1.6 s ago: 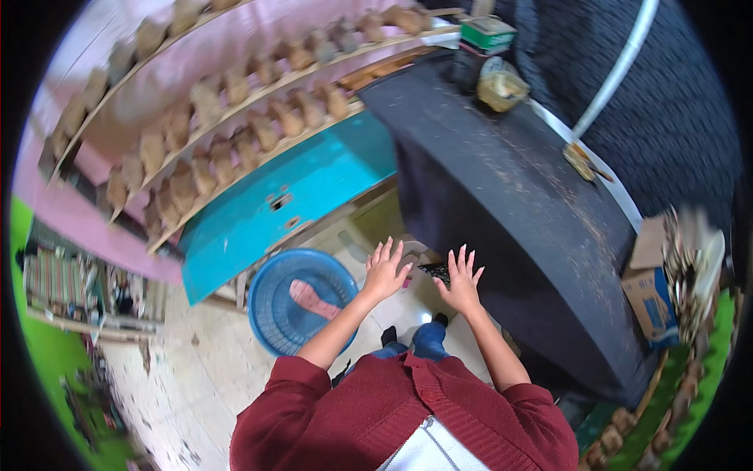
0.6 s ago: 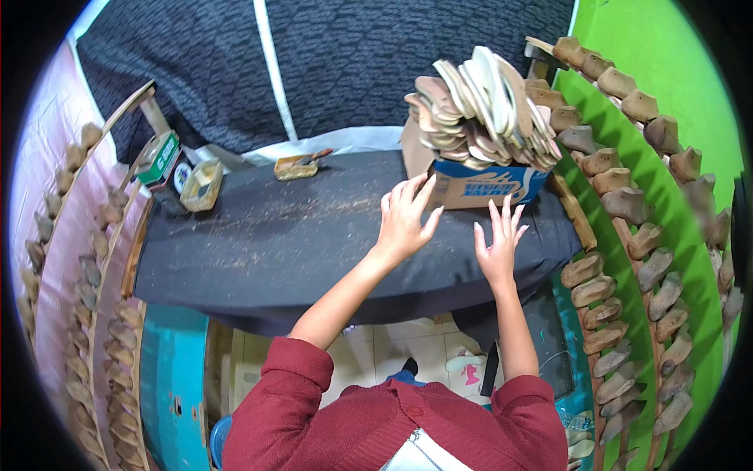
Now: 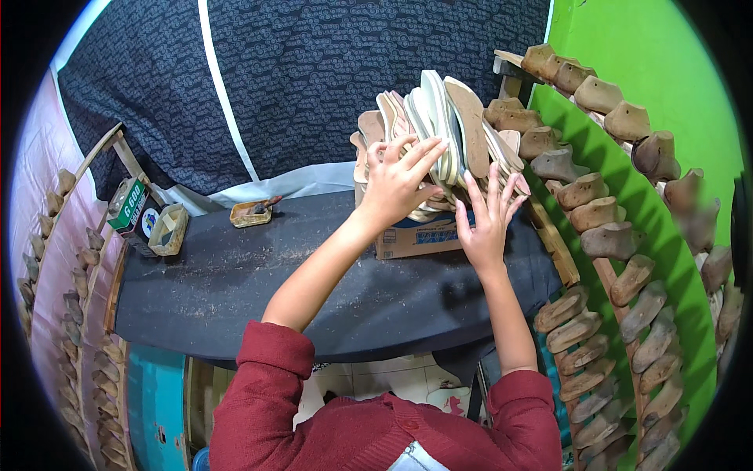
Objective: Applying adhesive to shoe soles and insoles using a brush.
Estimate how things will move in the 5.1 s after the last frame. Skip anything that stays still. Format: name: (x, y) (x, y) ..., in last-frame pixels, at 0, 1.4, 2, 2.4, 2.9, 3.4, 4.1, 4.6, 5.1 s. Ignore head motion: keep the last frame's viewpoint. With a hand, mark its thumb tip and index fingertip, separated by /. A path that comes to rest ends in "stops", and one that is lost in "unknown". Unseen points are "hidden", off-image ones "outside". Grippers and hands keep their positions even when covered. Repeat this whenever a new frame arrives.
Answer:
tan shoe sole with dark marks: (419, 127) (416, 108) (410, 119) (367, 147) (286, 201) (232, 256) (252, 285) (248, 283) (253, 277)
glue brush with red handle: (266, 205) (266, 205) (266, 205) (266, 205) (266, 205) (266, 205) (266, 205) (264, 202) (235, 202)
left hand: (437, 190)/(442, 146) (404, 140)/(403, 102) (400, 167)/(404, 126) (360, 223)/(356, 194) (295, 281)/(279, 258) (189, 279)/(179, 266) (226, 307)/(214, 265) (220, 298)/(214, 262) (218, 262)/(219, 252)
right hand: (461, 204)/(466, 175) (450, 191)/(452, 167) (450, 192)/(452, 168) (425, 178)/(422, 155) (286, 225)/(314, 174) (267, 275)/(245, 239) (283, 229)/(287, 226) (277, 190)/(283, 190) (242, 195)/(244, 190)

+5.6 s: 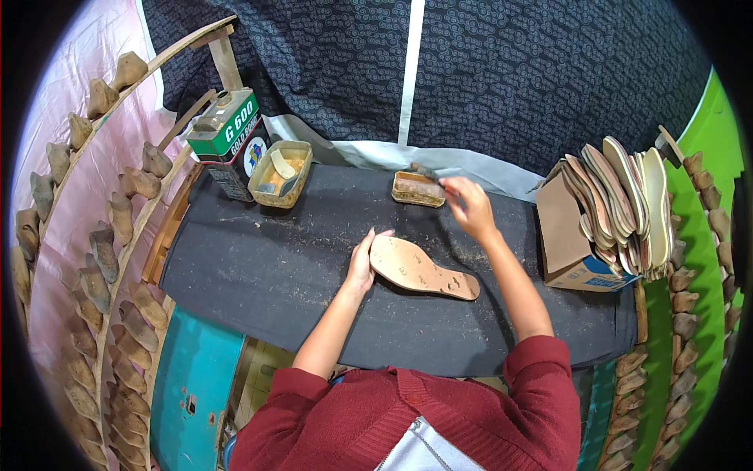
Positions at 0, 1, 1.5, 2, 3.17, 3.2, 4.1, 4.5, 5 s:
glue brush with red handle: (438, 180) (456, 235) (436, 260) (469, 265) (437, 264) (442, 264) (480, 268) (461, 263) (478, 259)
left hand: (371, 230)/(392, 234) (381, 239)/(397, 244) (384, 244)/(381, 250) (383, 244)/(381, 251) (368, 244)/(372, 246) stops
right hand: (448, 197)/(444, 183) (491, 245)/(484, 237) (468, 264)/(465, 258) (496, 268)/(495, 261) (463, 266)/(464, 258) (468, 267)/(468, 259) (505, 262)/(503, 260) (486, 257)/(483, 253) (500, 253)/(500, 249)

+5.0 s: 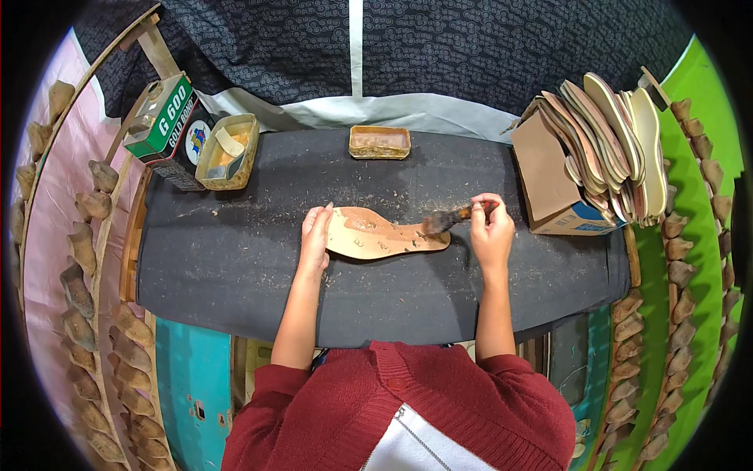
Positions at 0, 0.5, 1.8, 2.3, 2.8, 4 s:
glue brush with red handle: (454, 217) (472, 213) (469, 224) (478, 218) (463, 232) (476, 233)
right hand: (478, 205)/(478, 201) (491, 202)/(492, 198) (494, 208)/(492, 205) (502, 209)/(501, 207) (492, 218)/(491, 215) (502, 225)/(501, 221)

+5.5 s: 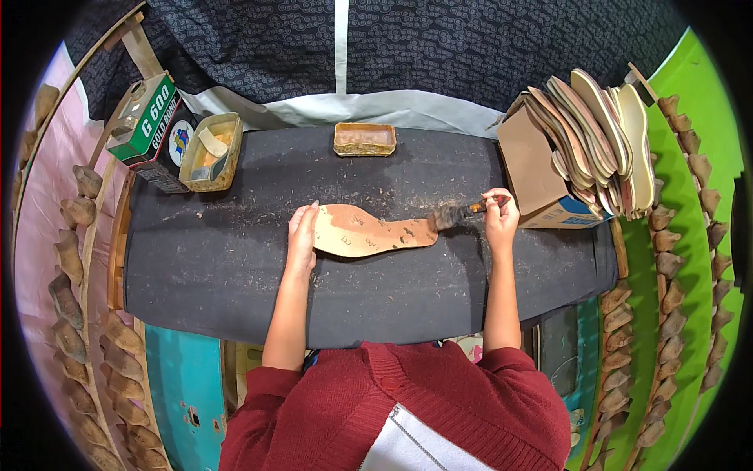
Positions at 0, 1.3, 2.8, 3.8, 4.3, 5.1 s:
glue brush with red handle: (466, 212) (463, 206) (401, 126) (366, 220) (369, 248) (365, 237)
right hand: (489, 199)/(487, 197) (487, 194)/(485, 192) (424, 123)/(423, 121) (395, 220)/(393, 210) (399, 243)/(397, 231) (394, 238)/(393, 227)

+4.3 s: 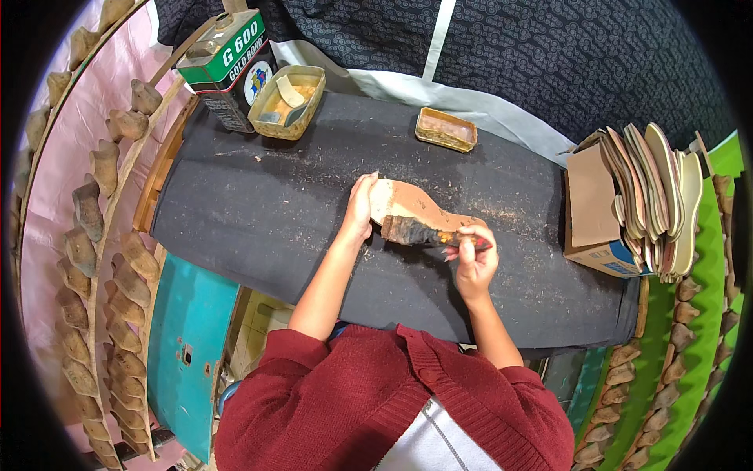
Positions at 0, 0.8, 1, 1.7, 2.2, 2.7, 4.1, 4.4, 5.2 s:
glue brush with red handle: (434, 235) (433, 224) (446, 233) (466, 245) (447, 234) (489, 234) (497, 216) (451, 217) (449, 235)
right hand: (464, 239)/(464, 227) (461, 232)/(461, 222) (472, 234)/(474, 226) (486, 246)/(488, 243) (474, 239)/(476, 232) (511, 232)/(510, 227) (513, 210)/(513, 207) (472, 218)/(474, 211) (466, 239)/(471, 228)

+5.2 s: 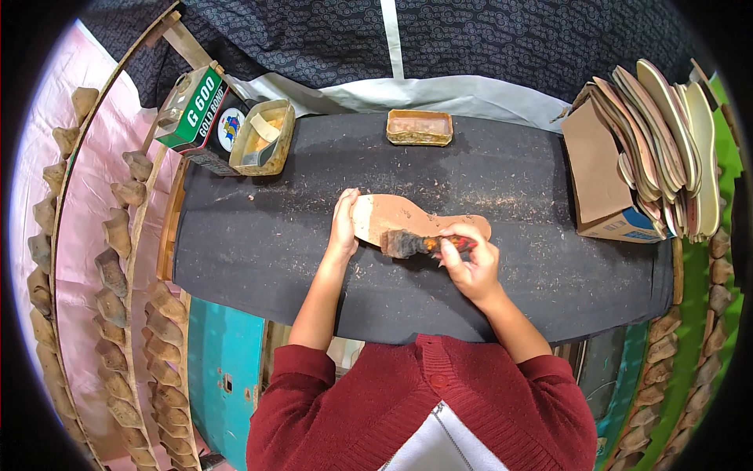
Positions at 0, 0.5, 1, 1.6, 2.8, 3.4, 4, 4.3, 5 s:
tan shoe sole with dark marks: (415, 224) (415, 226) (411, 227) (411, 226) (413, 224) (403, 227) (396, 233) (367, 258) (267, 420)
glue brush with red handle: (425, 244) (482, 232) (496, 233) (510, 239) (515, 216) (460, 123) (450, 130) stops
left hand: (353, 192)/(359, 195) (354, 193)/(359, 197) (349, 194)/(354, 196) (350, 194)/(356, 197) (350, 191)/(357, 192) (340, 191)/(346, 193) (333, 188)/(343, 190) (299, 208)/(309, 209) (221, 429)/(227, 418)
right hand: (445, 244)/(449, 231) (496, 229)/(499, 225) (512, 226)/(513, 223) (531, 236)/(530, 232) (540, 211)/(539, 204) (485, 115)/(480, 116) (478, 154)/(469, 156) (447, 229)/(423, 260) (289, 391)/(296, 400)

